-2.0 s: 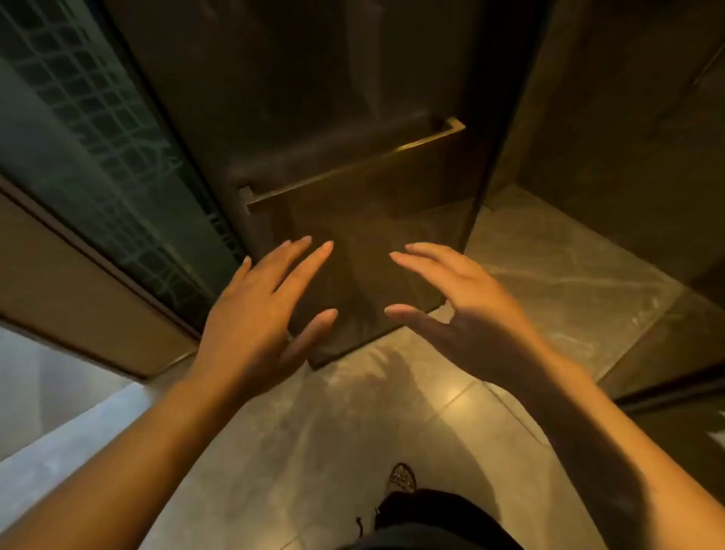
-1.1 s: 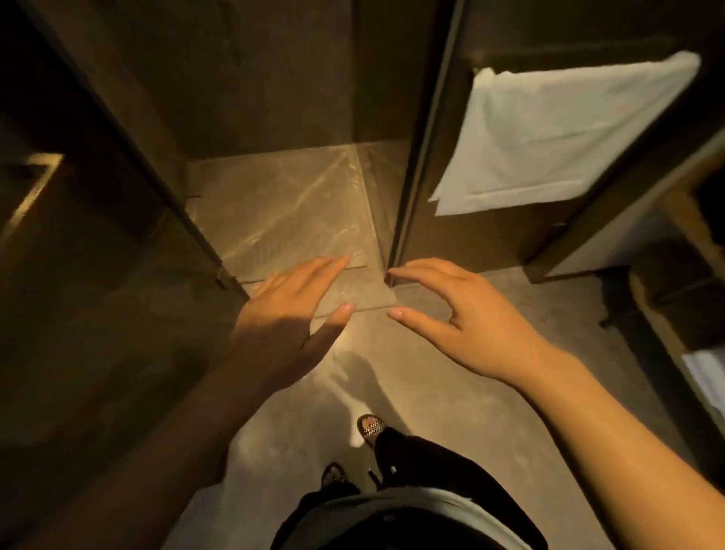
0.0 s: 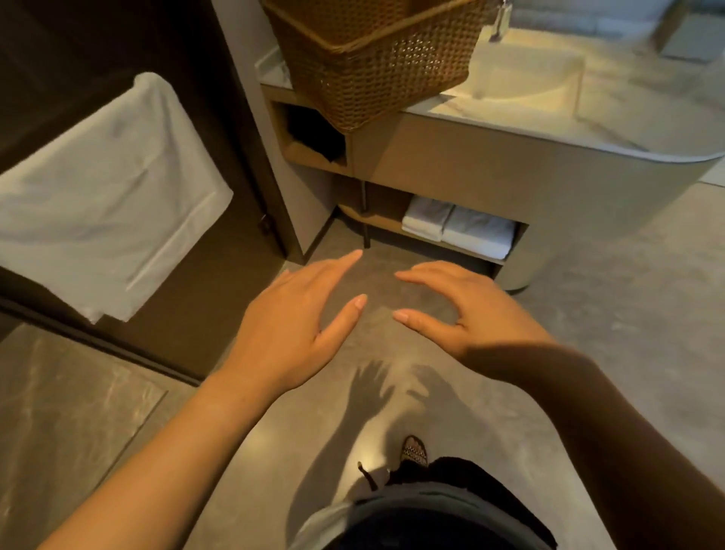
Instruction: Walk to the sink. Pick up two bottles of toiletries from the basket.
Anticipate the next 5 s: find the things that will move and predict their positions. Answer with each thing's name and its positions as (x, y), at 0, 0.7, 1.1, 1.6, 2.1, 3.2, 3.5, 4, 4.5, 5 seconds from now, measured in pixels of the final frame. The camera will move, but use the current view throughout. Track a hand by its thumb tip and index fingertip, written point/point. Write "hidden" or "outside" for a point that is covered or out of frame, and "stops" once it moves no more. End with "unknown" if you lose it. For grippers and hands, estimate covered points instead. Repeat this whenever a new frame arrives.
left hand: (364, 296)/(361, 249) (404, 121)/(398, 87) outside outside outside (355, 48)/(344, 36) (360, 60)/(348, 47) (361, 70)/(347, 50) (360, 72)/(346, 48) (360, 69)/(339, 44)
right hand: (398, 311)/(390, 270) (431, 113)/(423, 108) (400, 8)/outside outside outside (367, 40)/(361, 33) (366, 50)/(369, 45) (368, 59)/(360, 48) (363, 60)/(358, 49) (368, 68)/(353, 44)

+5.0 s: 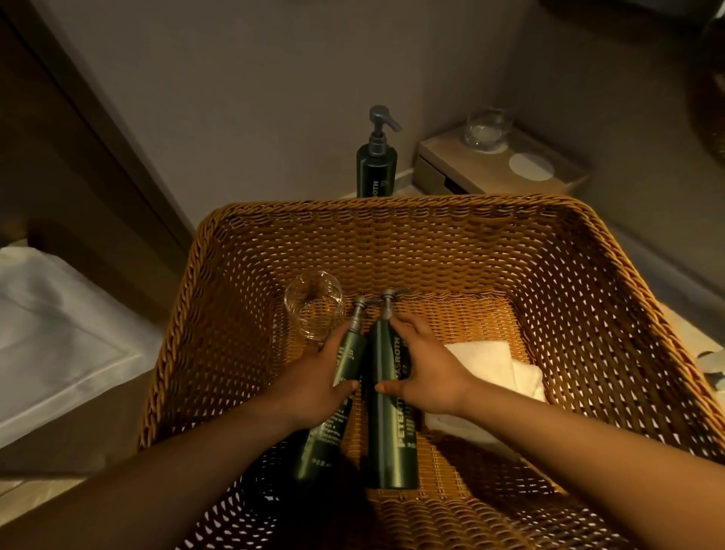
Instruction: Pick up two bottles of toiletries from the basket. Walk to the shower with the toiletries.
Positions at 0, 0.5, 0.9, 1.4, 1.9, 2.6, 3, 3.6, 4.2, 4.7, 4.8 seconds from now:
dark green body cleanser pump bottle: (334, 397) (334, 397) (338, 388) (337, 382) (322, 388) (238, 380) outside hidden hidden hidden hidden
dark green shampoo pump bottle: (392, 397) (391, 396) (391, 393) (407, 377) (408, 383) (327, 365) (25, 464) hidden hidden hidden hidden
left hand: (359, 380)/(352, 310) (363, 390)/(344, 315) (361, 385)/(349, 306) (368, 364)/(353, 282) (351, 360)/(325, 273) (274, 330)/(199, 228) (45, 328)/outside unknown
right hand: (373, 387)/(386, 308) (362, 394)/(394, 305) (362, 383)/(398, 302) (380, 368)/(406, 283) (378, 375)/(391, 269) (312, 350)/(324, 210) (139, 343)/(142, 78) unknown

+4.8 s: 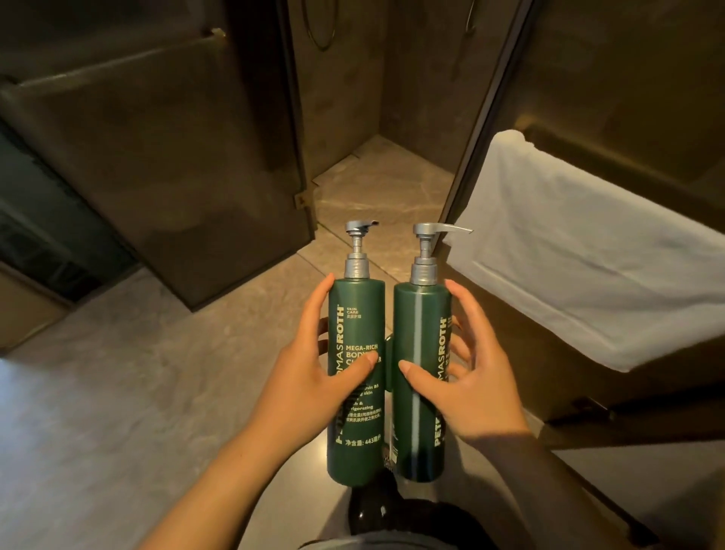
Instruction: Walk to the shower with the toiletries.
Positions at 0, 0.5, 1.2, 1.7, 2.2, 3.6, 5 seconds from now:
dark green body cleanser pump bottle: (356, 369) (325, 249) (259, 117) (320, 67) (356, 41) outside outside
dark green shampoo pump bottle: (420, 369) (375, 232) (290, 96) (348, 55) (387, 38) outside outside
left hand: (378, 358)/(333, 273) (339, 244)/(301, 183) (272, 119)/(249, 67) (332, 68)/(316, 22) (366, 46)/(356, 2) outside outside
right hand: (401, 369)/(442, 284) (362, 240)/(380, 171) (283, 104)/(305, 47) (341, 63)/(365, 11) (379, 45)/(404, 3) outside outside

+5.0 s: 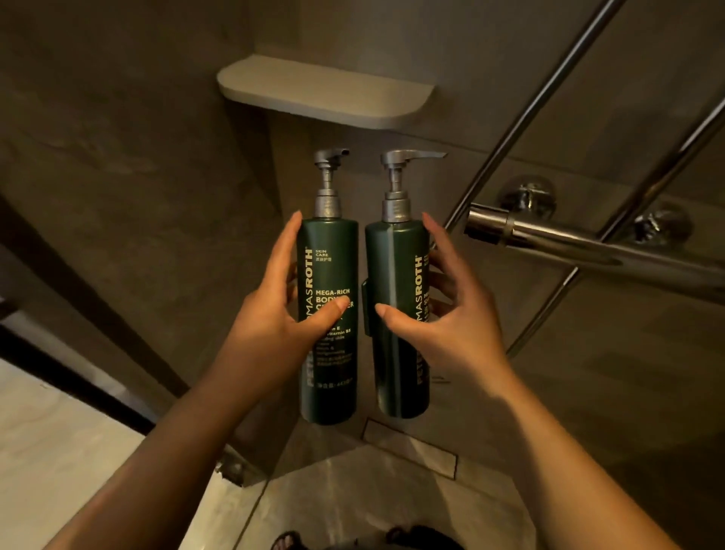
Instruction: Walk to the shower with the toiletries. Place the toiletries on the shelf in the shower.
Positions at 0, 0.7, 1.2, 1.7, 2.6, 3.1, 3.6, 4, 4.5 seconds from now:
dark green body cleanser pump bottle: (328, 307) (338, 185) (326, 51) outside outside outside outside outside outside
dark green shampoo pump bottle: (400, 305) (412, 175) (405, 60) outside outside outside outside outside outside
left hand: (347, 304)/(295, 210) (358, 176)/(276, 41) (348, 42)/outside outside outside outside outside outside (281, 13)/outside
right hand: (378, 314)/(430, 215) (389, 183)/(444, 43) (383, 65)/outside outside outside outside outside outside (352, 22)/outside

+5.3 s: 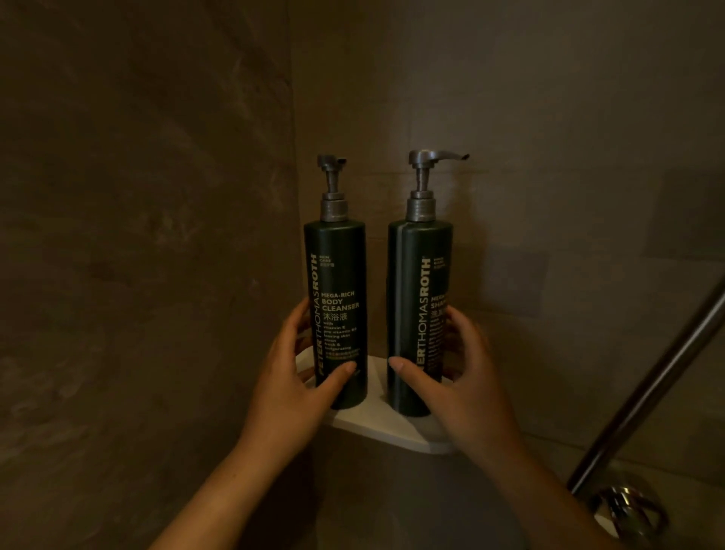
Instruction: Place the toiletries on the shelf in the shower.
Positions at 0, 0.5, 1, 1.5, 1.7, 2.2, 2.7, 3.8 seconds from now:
dark green body cleanser pump bottle: (336, 301) (341, 301) (336, 299) (331, 292) (331, 289) (333, 289) (335, 286) (336, 283)
dark green shampoo pump bottle: (417, 304) (413, 303) (408, 302) (400, 296) (395, 292) (390, 289) stops
left hand: (353, 366)/(314, 295) (356, 373)/(315, 300) (355, 364)/(315, 297) (344, 337)/(310, 286) (339, 337)/(310, 287) (342, 341)/(312, 287) (345, 339)/(310, 277) (339, 330)/(310, 279)
right hand: (397, 367)/(436, 301) (399, 372)/(427, 300) (388, 365)/(421, 299) (377, 355)/(413, 293) (372, 351)/(409, 291) (367, 349)/(402, 291) (373, 340)/(412, 272) (368, 342)/(402, 278)

